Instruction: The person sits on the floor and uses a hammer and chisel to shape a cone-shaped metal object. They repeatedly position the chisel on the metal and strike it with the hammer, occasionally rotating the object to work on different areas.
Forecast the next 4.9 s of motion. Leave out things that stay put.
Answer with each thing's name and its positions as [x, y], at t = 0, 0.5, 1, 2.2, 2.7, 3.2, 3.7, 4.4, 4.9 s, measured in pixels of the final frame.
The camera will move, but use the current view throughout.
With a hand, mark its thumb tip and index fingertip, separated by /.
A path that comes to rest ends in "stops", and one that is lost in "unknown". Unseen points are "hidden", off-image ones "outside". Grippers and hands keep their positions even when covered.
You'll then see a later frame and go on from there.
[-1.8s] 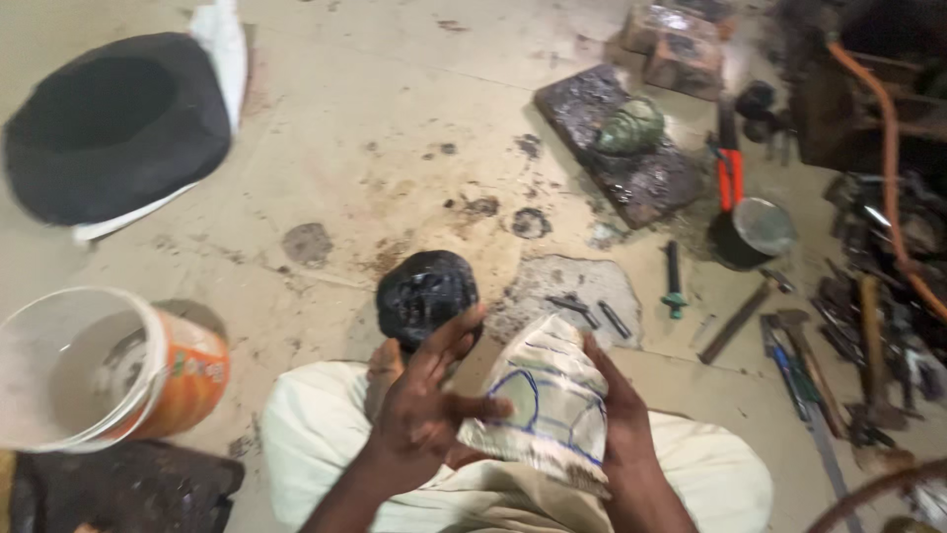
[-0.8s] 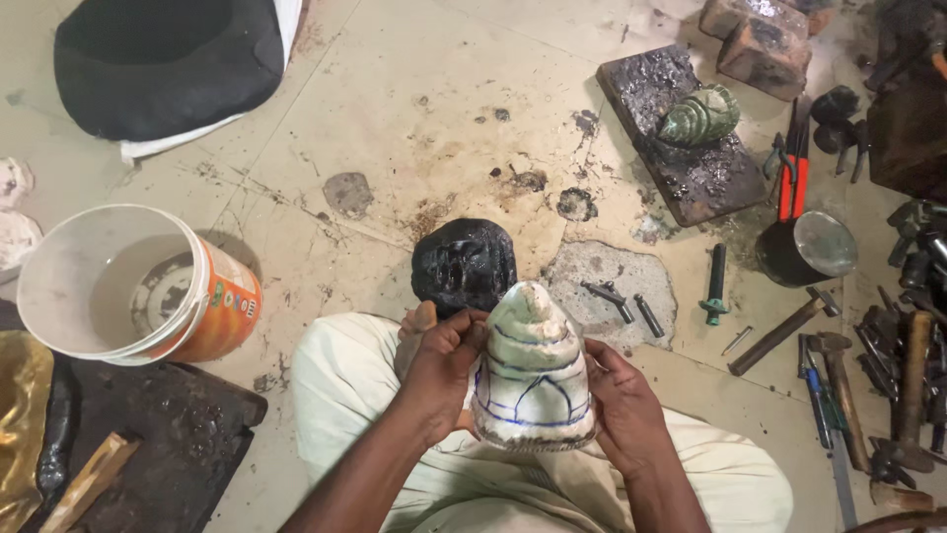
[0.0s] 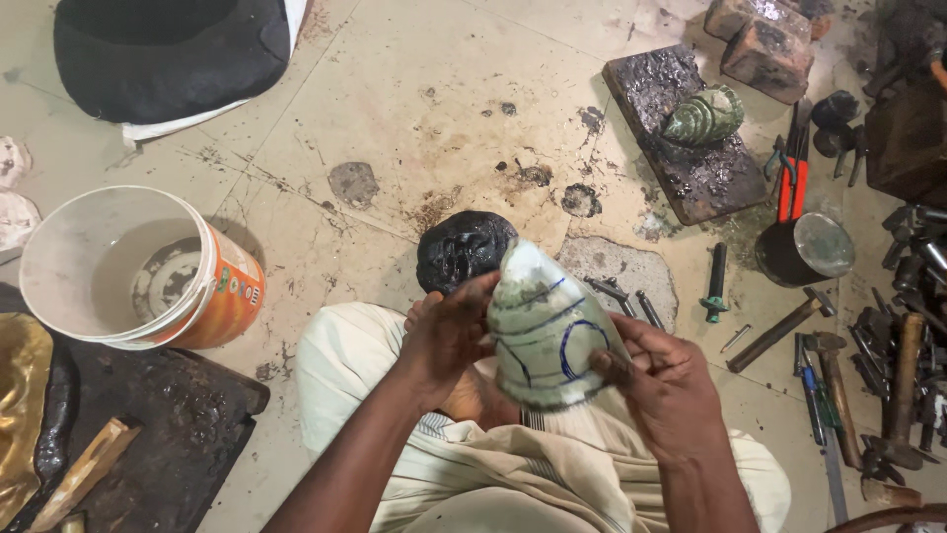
cone-shaped silver metal piece: [547, 329] [480, 297] [569, 304] [739, 374] [706, 355] [623, 310] [477, 260] [476, 264] [475, 268]
left hand: [478, 287]/[508, 279] [438, 293]/[471, 286] [292, 239]/[295, 229] [547, 190]/[561, 167] [531, 289]/[517, 235] [499, 313]/[503, 301] [449, 269]/[437, 235] [453, 265]/[447, 231] [454, 247]/[442, 236]
right hand: [592, 354]/[592, 314] [537, 374]/[528, 346] [605, 356]/[610, 332] [754, 411]/[765, 398] [725, 395]/[735, 376] [639, 345]/[647, 328] [508, 311]/[492, 286] [499, 285]/[519, 269] [495, 284]/[512, 268]

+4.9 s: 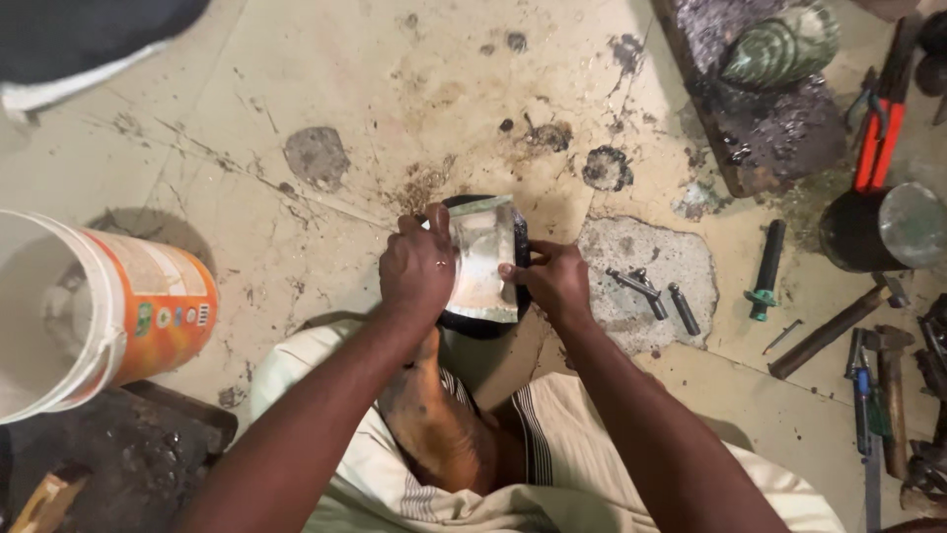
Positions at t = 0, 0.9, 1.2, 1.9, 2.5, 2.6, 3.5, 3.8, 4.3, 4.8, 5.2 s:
cone-shaped silver metal piece: [476, 259] [539, 297] [508, 268] [512, 270] [525, 270] [523, 267] [526, 249] [507, 275] stops
short steel chisel: [684, 311] [684, 311] [684, 311] [684, 311] [684, 311] [684, 311] [684, 311] [684, 311] [673, 305] [663, 295] [626, 289]
left hand: [449, 230]/[433, 214] [496, 244]/[480, 187] [476, 204]/[481, 184] [488, 177]/[465, 210] [476, 206]/[488, 182] [480, 204]/[489, 180] [474, 215]/[500, 157] [470, 230]/[464, 161] [305, 381]/[241, 343] [341, 419]/[291, 368] [509, 424]/[520, 359]
right hand: [503, 273]/[524, 247] [561, 334]/[572, 295] [503, 336]/[497, 300] [633, 349]/[629, 337] [528, 275]/[550, 255] [510, 263]/[539, 245] [512, 258]/[527, 250] [564, 298]/[576, 276] [679, 308]/[685, 299] [672, 306]/[676, 299] [669, 358]/[665, 358]

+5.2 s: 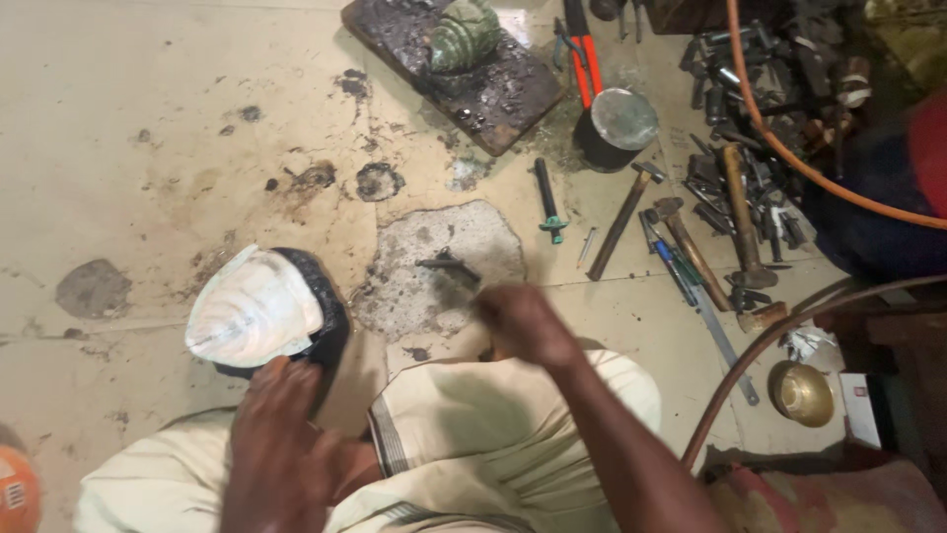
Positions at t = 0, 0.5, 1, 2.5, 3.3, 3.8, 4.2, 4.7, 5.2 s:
short steel chisel: [428, 270] [342, 291] [210, 323] [78, 517] [283, 267] [281, 257] [271, 254] [275, 265] [277, 262]
wooden-handled cross-peen hammer: [621, 222] [590, 201] [675, 218] [814, 149] [514, 233] [363, 286] [370, 274] [324, 287] [343, 258]
left hand: [329, 441]/[299, 380] [282, 436]/[270, 410] [246, 326]/[237, 310] [75, 518]/[74, 514] [304, 270]/[301, 258] [301, 261]/[291, 246] [297, 253]/[292, 245] [296, 267]/[289, 254] [291, 263]/[291, 255]
right hand: [478, 309]/[480, 310] [546, 235]/[572, 218] [671, 207]/[675, 199] [804, 190]/[801, 193] [524, 298]/[527, 273] [406, 328]/[405, 278] [412, 327]/[410, 284] [390, 324]/[376, 288] [395, 321]/[388, 283]

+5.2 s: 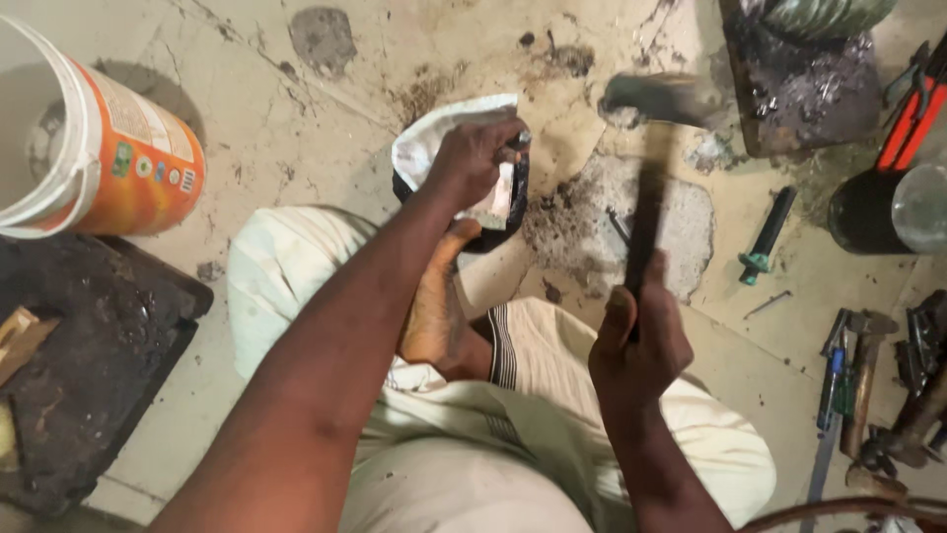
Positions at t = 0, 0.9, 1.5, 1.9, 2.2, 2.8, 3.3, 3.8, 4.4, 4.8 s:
short steel chisel: [519, 141] [515, 135] [514, 142] [507, 158] [513, 153] [511, 159] [508, 160] [512, 155] [513, 163] [513, 163]
wooden-handled cross-peen hammer: [648, 200] [634, 194] [632, 200] [563, 227] [573, 214] [583, 212] [556, 225] [631, 196] [587, 232] [569, 216]
left hand: [516, 146]/[521, 139] [512, 152]/[515, 142] [513, 156]/[513, 149] [509, 164]/[511, 153] [514, 160]/[514, 155] [516, 164]/[513, 160] [522, 161]/[512, 161] [510, 168]/[514, 160] [520, 172]/[519, 153] [523, 176]/[511, 160]
right hand: [614, 281]/[645, 246] [599, 283]/[615, 248] [600, 280]/[611, 249] [581, 286]/[592, 262] [582, 286]/[591, 242] [592, 285]/[605, 245] [583, 289]/[594, 248] [598, 287]/[613, 247] [596, 292]/[607, 249] [588, 292]/[598, 251]

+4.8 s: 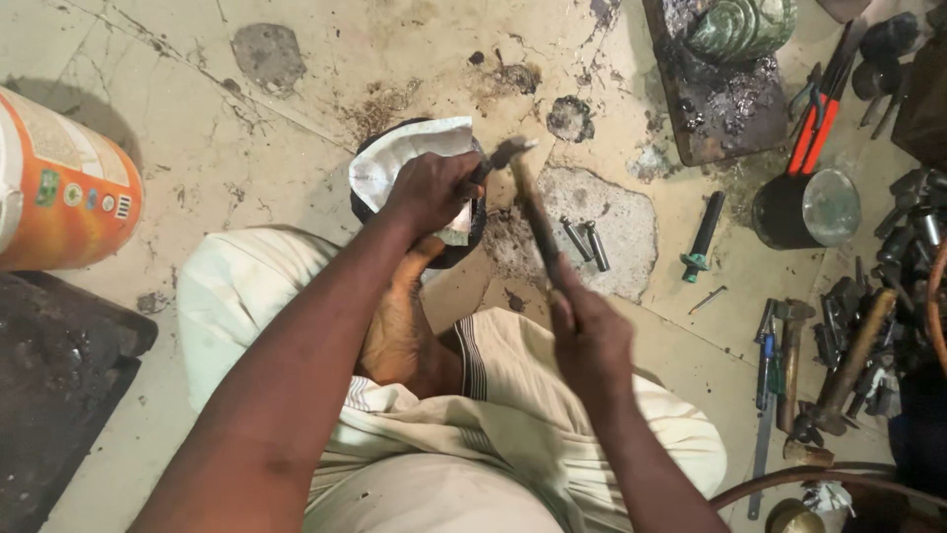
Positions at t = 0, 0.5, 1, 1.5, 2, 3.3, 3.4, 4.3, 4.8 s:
short steel chisel: [478, 173] [479, 177] [483, 175] [481, 171] [482, 171] [490, 156] [492, 160] stops
wooden-handled cross-peen hammer: [539, 227] [622, 217] [626, 206] [554, 229] [665, 184] [578, 242] [567, 246] [689, 235] [597, 212]
left hand: [489, 186]/[475, 171] [482, 189]/[483, 163] [483, 189]/[480, 170] [483, 184]/[482, 168] [489, 193]/[483, 168] [492, 159]/[502, 149] [491, 162]/[501, 146] [470, 171]/[493, 151] [467, 159]/[494, 140]
right hand: [561, 299]/[568, 259] [589, 297]/[597, 257] [609, 293]/[626, 253] [587, 294]/[590, 257] [617, 287]/[628, 247] [566, 294]/[595, 251] [568, 297]/[595, 252] [604, 280]/[629, 241] [585, 266]/[603, 224]

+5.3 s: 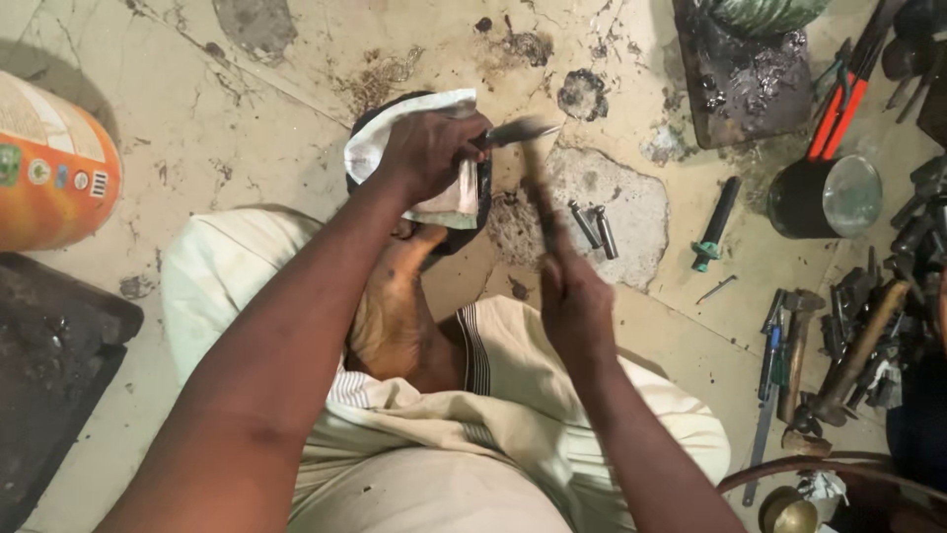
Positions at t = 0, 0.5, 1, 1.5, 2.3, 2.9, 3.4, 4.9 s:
short steel chisel: [479, 142] [491, 128] [494, 147] [483, 156] [488, 145] [485, 145] [490, 158] [245, 217]
wooden-handled cross-peen hammer: [547, 219] [696, 206] [606, 202] [547, 220] [686, 187] [675, 180] [591, 220] [549, 314]
left hand: [482, 144]/[482, 136] [478, 146]/[480, 140] [486, 144]/[495, 124] [488, 154]/[487, 145] [487, 167]/[488, 146] [485, 169]/[480, 158] [490, 165]/[494, 135] [279, 241]/[273, 229]
right hand: [573, 257]/[589, 211] [616, 268]/[641, 226] [595, 260]/[614, 214] [588, 262]/[607, 211] [618, 266]/[646, 223] [609, 266]/[636, 224] [595, 261]/[611, 219] [550, 332]/[558, 290]

